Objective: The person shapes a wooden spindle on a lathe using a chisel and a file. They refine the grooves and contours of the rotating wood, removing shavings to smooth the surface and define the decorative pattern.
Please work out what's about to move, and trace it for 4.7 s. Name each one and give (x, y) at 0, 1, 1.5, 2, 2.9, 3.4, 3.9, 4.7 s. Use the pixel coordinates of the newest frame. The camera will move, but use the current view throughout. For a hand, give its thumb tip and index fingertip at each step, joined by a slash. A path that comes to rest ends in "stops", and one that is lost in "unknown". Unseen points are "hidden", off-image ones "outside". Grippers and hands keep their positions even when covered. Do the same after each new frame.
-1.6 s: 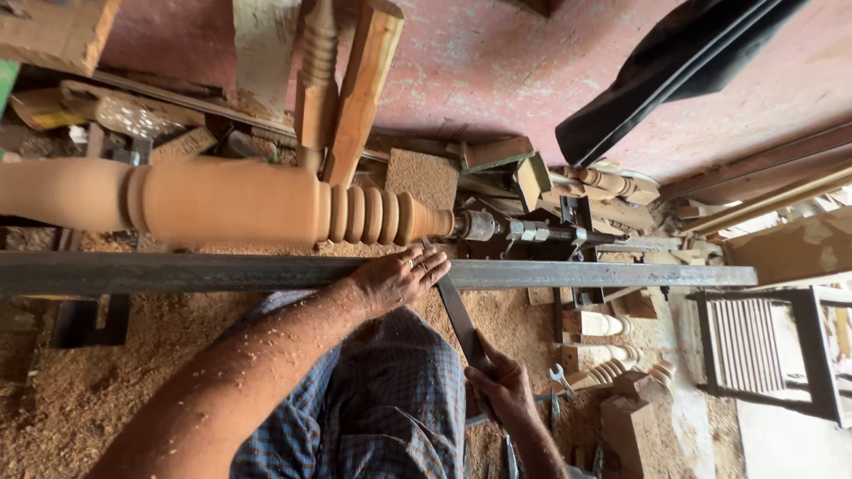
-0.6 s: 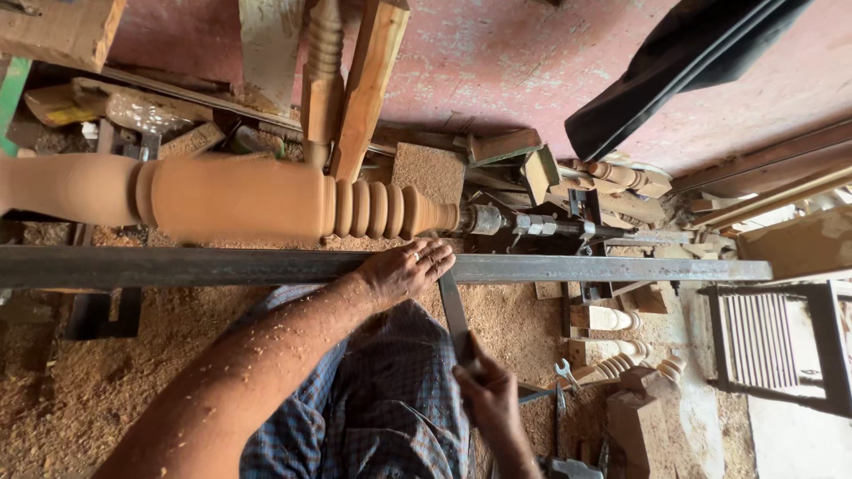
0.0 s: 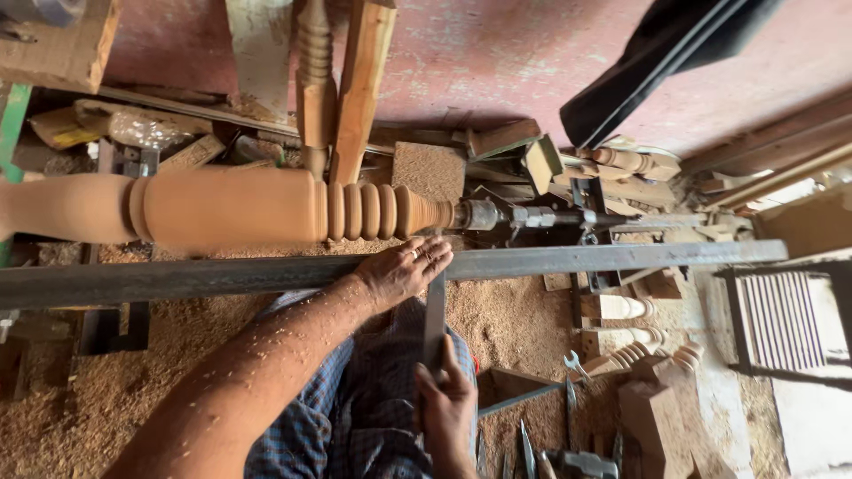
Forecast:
flat steel chisel: (434, 319) (442, 310) (407, 314) (426, 309) (412, 314) (410, 317) (396, 318) (404, 315)
left hand: (412, 269)/(451, 250) (401, 252)/(434, 239) (398, 256)/(432, 240) (392, 255)/(418, 238) (385, 265)/(417, 238) (387, 267)/(423, 243) (387, 258)/(420, 242) (396, 258)/(424, 246)
right hand: (416, 367)/(443, 335) (444, 368)/(456, 328) (385, 368)/(412, 332) (425, 367)/(438, 325) (404, 358)/(432, 316) (396, 371)/(428, 331) (380, 370)/(406, 336) (385, 366)/(414, 332)

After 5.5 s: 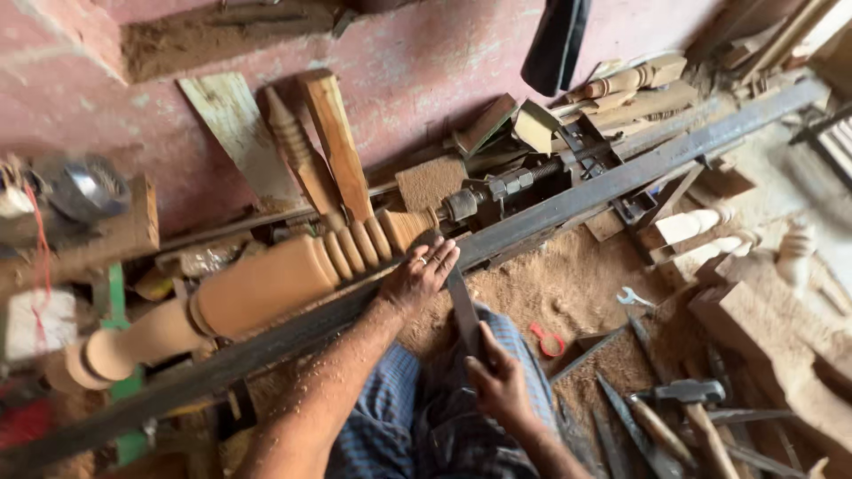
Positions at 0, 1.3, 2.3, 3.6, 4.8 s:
flat steel chisel: (463, 306) (474, 299) (475, 293) (484, 296) (493, 286)
right hand: (467, 359)/(481, 319) (480, 352)/(492, 313) (486, 346)/(493, 307) (503, 351)/(505, 312) (523, 328)/(514, 295)

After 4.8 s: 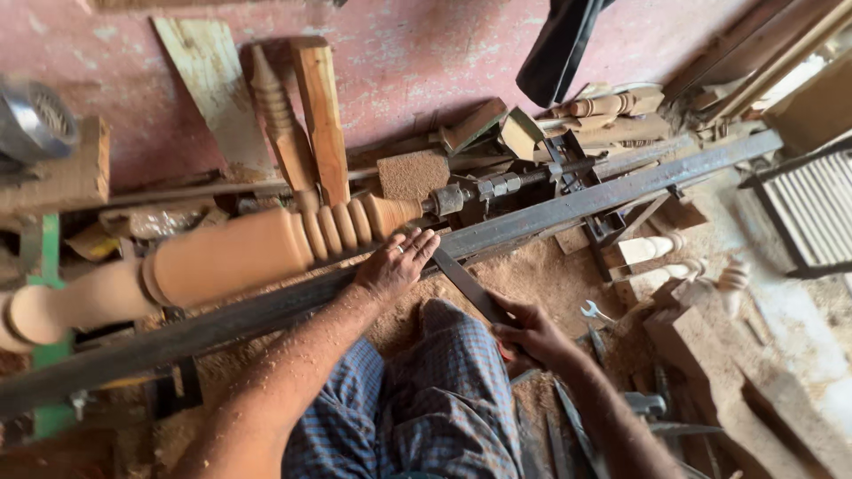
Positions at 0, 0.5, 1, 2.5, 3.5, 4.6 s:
flat steel chisel: (467, 285) (445, 298) (418, 306) (428, 302) (433, 300) (451, 298)
left hand: (415, 261)/(434, 236) (409, 277)/(425, 235) (398, 276)/(422, 233) (399, 276)/(418, 236) (414, 264)/(433, 238) (413, 266)/(437, 241)
right hand: (493, 331)/(488, 296) (458, 348)/(464, 307) (411, 356)/(430, 321) (435, 344)/(450, 301) (431, 357)/(448, 319) (464, 356)/(470, 319)

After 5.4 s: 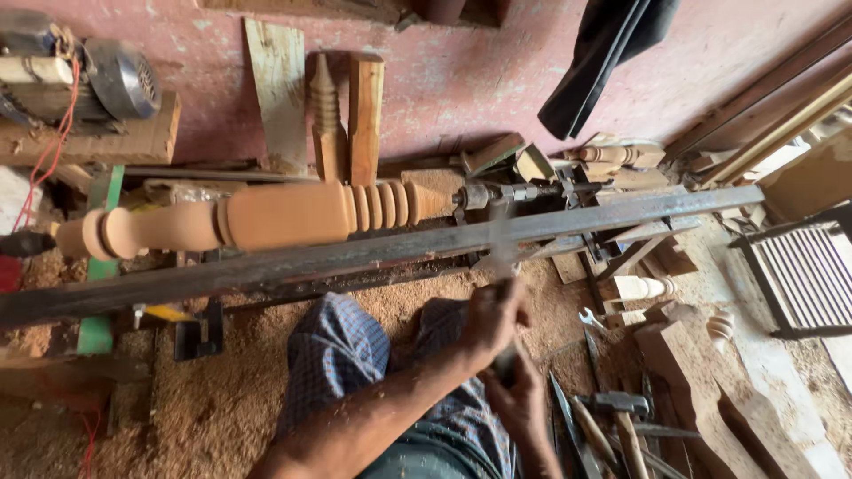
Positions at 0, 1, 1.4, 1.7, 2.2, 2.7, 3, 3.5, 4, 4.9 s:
flat steel chisel: (503, 279) (457, 284) (458, 284) (461, 284) (463, 276) (465, 271) (465, 269) (468, 264) (466, 258) (466, 266)
left hand: (513, 295)/(520, 313) (443, 298)/(452, 265) (445, 276)/(453, 256) (444, 274)/(454, 253) (444, 266)/(455, 247) (429, 254)/(451, 246) (425, 254)/(449, 244) (428, 255)/(448, 242) (429, 256)/(446, 241) (441, 254)/(450, 238)
right hand: (485, 378)/(511, 335) (478, 331)/(483, 302) (473, 329)/(479, 303) (474, 323)/(478, 294) (484, 317)/(483, 294) (489, 307)/(481, 280) (492, 302)/(481, 277) (498, 292)/(483, 268) (502, 286)/(484, 264) (495, 301)/(486, 277)

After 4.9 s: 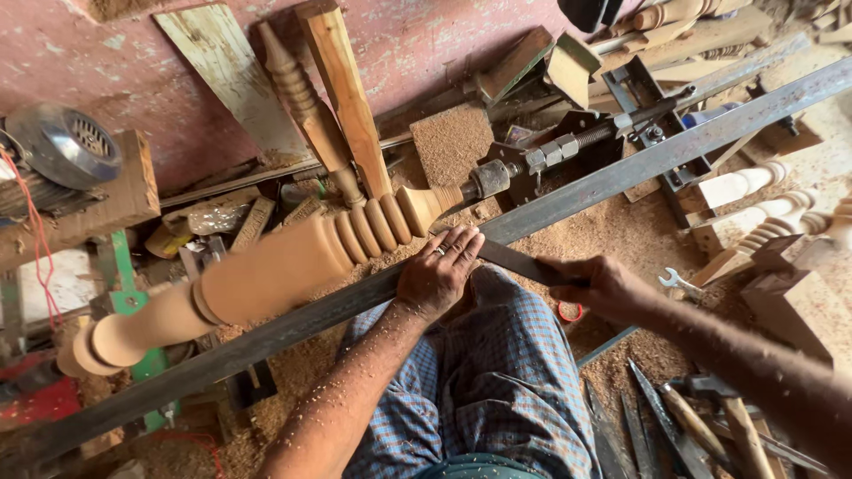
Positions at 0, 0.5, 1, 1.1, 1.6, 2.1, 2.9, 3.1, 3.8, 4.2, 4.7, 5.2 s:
flat steel chisel: (507, 259) (503, 273) (504, 272) (499, 273) stops
left hand: (472, 256)/(479, 232) (476, 261)/(482, 233) (463, 251)/(487, 232) (463, 253)/(487, 232) (474, 273)/(491, 232) (465, 268)/(495, 228) (454, 256)/(492, 220) (454, 254)/(491, 221) (453, 254)/(481, 224) (454, 250)/(480, 221) stops
right hand: (552, 294)/(536, 263) (531, 322)/(533, 284) (534, 321)/(536, 287) (527, 325)/(529, 290) (511, 331)/(519, 295) (509, 333)/(523, 295) (501, 325)/(513, 291) (496, 326)/(511, 292) (507, 330)/(515, 291) (515, 324)/(520, 287) (518, 320)/(518, 287) (511, 327)/(515, 289)

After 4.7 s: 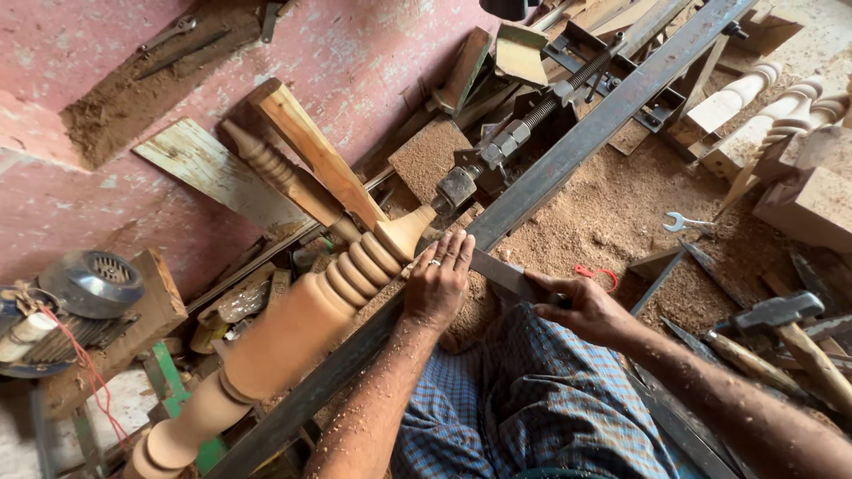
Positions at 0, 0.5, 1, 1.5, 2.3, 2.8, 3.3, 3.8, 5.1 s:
flat steel chisel: (499, 273) (499, 277) (498, 279) (496, 281) (502, 276) (505, 278) (501, 285) (520, 279) (513, 272)
left hand: (461, 259)/(468, 234) (458, 261)/(471, 231) (459, 264)/(472, 229) (459, 263)/(472, 228) (459, 255)/(479, 226) (465, 262)/(481, 224) (493, 265)/(501, 225) (515, 236)/(531, 205) (477, 252)/(477, 233)
right hand: (537, 312)/(528, 278) (531, 320)/(525, 282) (525, 322)/(521, 281) (523, 326)/(520, 286) (529, 325)/(528, 283) (531, 325)/(532, 285) (525, 309)/(530, 290) (527, 313)/(518, 283) (549, 314)/(546, 276)

